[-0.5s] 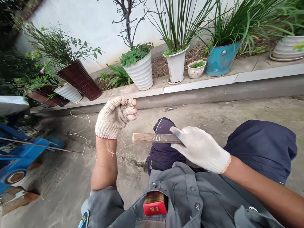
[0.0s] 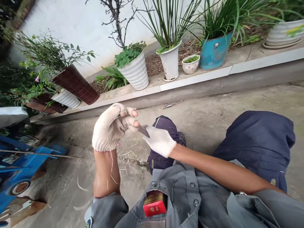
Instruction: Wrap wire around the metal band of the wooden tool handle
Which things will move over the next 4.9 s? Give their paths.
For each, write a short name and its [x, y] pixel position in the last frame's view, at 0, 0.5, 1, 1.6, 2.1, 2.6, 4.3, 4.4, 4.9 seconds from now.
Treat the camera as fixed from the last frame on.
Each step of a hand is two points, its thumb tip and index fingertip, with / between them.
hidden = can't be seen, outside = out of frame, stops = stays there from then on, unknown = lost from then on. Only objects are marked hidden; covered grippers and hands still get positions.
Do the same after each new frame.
wooden tool handle: [142, 130] [142, 98] [146, 82] [128, 55] [112, 6] [114, 21] [119, 85] [124, 85] [143, 73]
thin metal wire: [114, 155] [129, 116] [123, 105] [111, 103] [79, 104] [84, 119] [110, 79] [113, 76] [140, 73]
left hand: [122, 108]/[124, 116] [107, 120]/[110, 127] [103, 112]/[108, 121] [93, 118]/[97, 113] [75, 115]/[85, 121] [87, 126]/[96, 132] [114, 72]/[112, 80] [118, 70]/[117, 79] [148, 84]/[142, 75]
right hand: [144, 136]/[145, 133] [145, 110]/[146, 102] [146, 97]/[146, 93] [124, 83]/[127, 88] [108, 47]/[111, 41] [122, 62]/[125, 65] [161, 100]/[171, 88] [161, 100]/[171, 88] [158, 98]/[160, 97]

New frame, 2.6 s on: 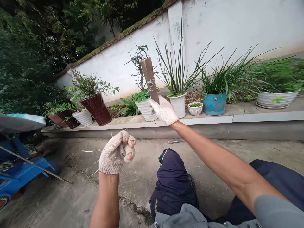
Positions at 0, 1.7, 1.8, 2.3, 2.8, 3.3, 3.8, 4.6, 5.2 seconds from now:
wooden tool handle: [150, 80] [144, 114] [148, 114] [163, 109] [178, 102] [202, 112] [211, 106] [229, 96] [216, 63]
thin metal wire: [116, 132] [140, 109] [142, 108] [161, 109] [171, 108] [201, 112] [208, 79] [218, 102] [210, 79]
left hand: [122, 136]/[125, 143] [144, 106]/[140, 110] [148, 105]/[144, 109] [166, 117]/[161, 110] [174, 120]/[177, 117] [194, 106]/[195, 108] [211, 99]/[210, 105] [219, 112]/[212, 118] [215, 111]/[211, 117]
right hand: [149, 100]/[150, 102] [175, 130]/[182, 123] [175, 130]/[182, 123] [172, 128]/[173, 128] [188, 118]/[191, 118] [223, 111]/[235, 113] unknown

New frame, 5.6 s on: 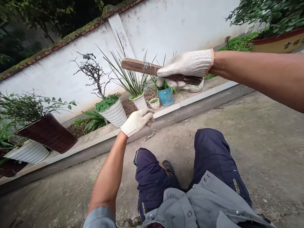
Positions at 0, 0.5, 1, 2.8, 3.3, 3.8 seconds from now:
wooden tool handle: [157, 70] [163, 58] [174, 54] hidden hidden [149, 119]
thin metal wire: [147, 79] [154, 69] [167, 104] [167, 139] [155, 123] [153, 126]
left hand: [152, 114]/[154, 118] [128, 108]/[148, 111] [145, 122]/[148, 118] [158, 133]/[162, 135] [164, 129]/[166, 131] [165, 137]/[166, 135]
right hand: [156, 74]/[159, 86] [162, 64]/[161, 78] [166, 69]/[162, 75] unknown

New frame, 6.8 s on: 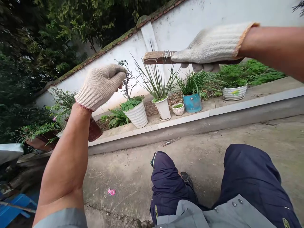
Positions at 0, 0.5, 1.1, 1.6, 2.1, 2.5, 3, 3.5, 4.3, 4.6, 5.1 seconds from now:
wooden tool handle: [169, 57] [160, 96] [156, 113] [154, 120] [149, 115] [164, 132] [177, 134] [203, 141] [209, 144] [204, 153] [191, 159]
thin metal wire: [164, 57] [160, 95] [154, 114] [156, 125] [155, 124] [174, 132] [196, 134] [192, 133] [196, 140] [194, 146] [191, 159]
left hand: [124, 76]/[127, 78] [141, 92]/[143, 93] [151, 114]/[150, 120] [155, 118]/[153, 120] [156, 117]/[152, 122] [165, 126]/[160, 133] [185, 133]/[179, 140] [182, 142]/[182, 148] [197, 170]/[198, 164] [170, 146]/[164, 132] [176, 135]/[180, 132]
right hand: [168, 61]/[185, 70] [169, 99]/[184, 95] [156, 112]/[159, 125] [160, 119]/[160, 128] [156, 141]/[152, 133] [182, 139]/[185, 141] [186, 148]/[184, 141] [200, 146]/[194, 143] [200, 146]/[199, 147] [196, 157]/[196, 160] [190, 171]/[195, 171]

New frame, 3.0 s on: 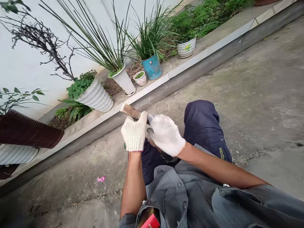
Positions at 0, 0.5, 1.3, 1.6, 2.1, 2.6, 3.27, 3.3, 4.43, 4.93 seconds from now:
wooden tool handle: [139, 116] [164, 117] [169, 120] [166, 130] [157, 137] [165, 130] [165, 131] [166, 131] [164, 138] [167, 128]
thin metal wire: [157, 109] [151, 111] [157, 119] [156, 126] [156, 138] [148, 137] [163, 137] [162, 138] [151, 145] [150, 143]
left hand: [145, 112]/[142, 121] [142, 127]/[145, 131] [163, 148]/[163, 140] [131, 136]/[122, 119] [136, 119]/[140, 113] [115, 128]/[115, 124] [110, 146]/[101, 132] [111, 145]/[101, 131] [132, 136]/[134, 135] [106, 145]/[106, 149]
right hand: [150, 127]/[147, 119] [161, 125]/[155, 121] [160, 126]/[161, 125] [159, 138]/[160, 138] [157, 150]/[162, 146] [160, 139]/[160, 139] [160, 138]/[160, 140] [160, 138]/[160, 140] [166, 139]/[162, 149] [161, 134]/[162, 138]

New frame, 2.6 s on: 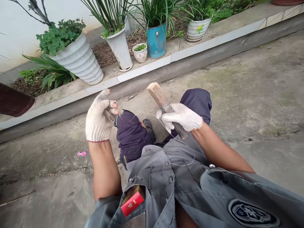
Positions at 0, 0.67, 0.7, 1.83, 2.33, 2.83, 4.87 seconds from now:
wooden tool handle: [167, 110] [166, 111] [167, 110] [168, 115] [170, 107] [169, 105] [162, 45]
thin metal wire: [147, 114] [162, 116] [161, 117] [151, 122] [151, 120] [157, 113] [156, 41]
left hand: [109, 98]/[109, 93] [102, 116]/[91, 97] [104, 116]/[91, 96] [128, 111]/[131, 110] [98, 114]/[97, 119] [81, 102]/[86, 93] [51, 111]/[64, 112]
right hand: [160, 118]/[158, 118] [161, 116]/[157, 119] [161, 116]/[157, 119] [172, 116]/[163, 127] [163, 112]/[161, 117] [161, 114]/[163, 115] [153, 49]/[146, 52]

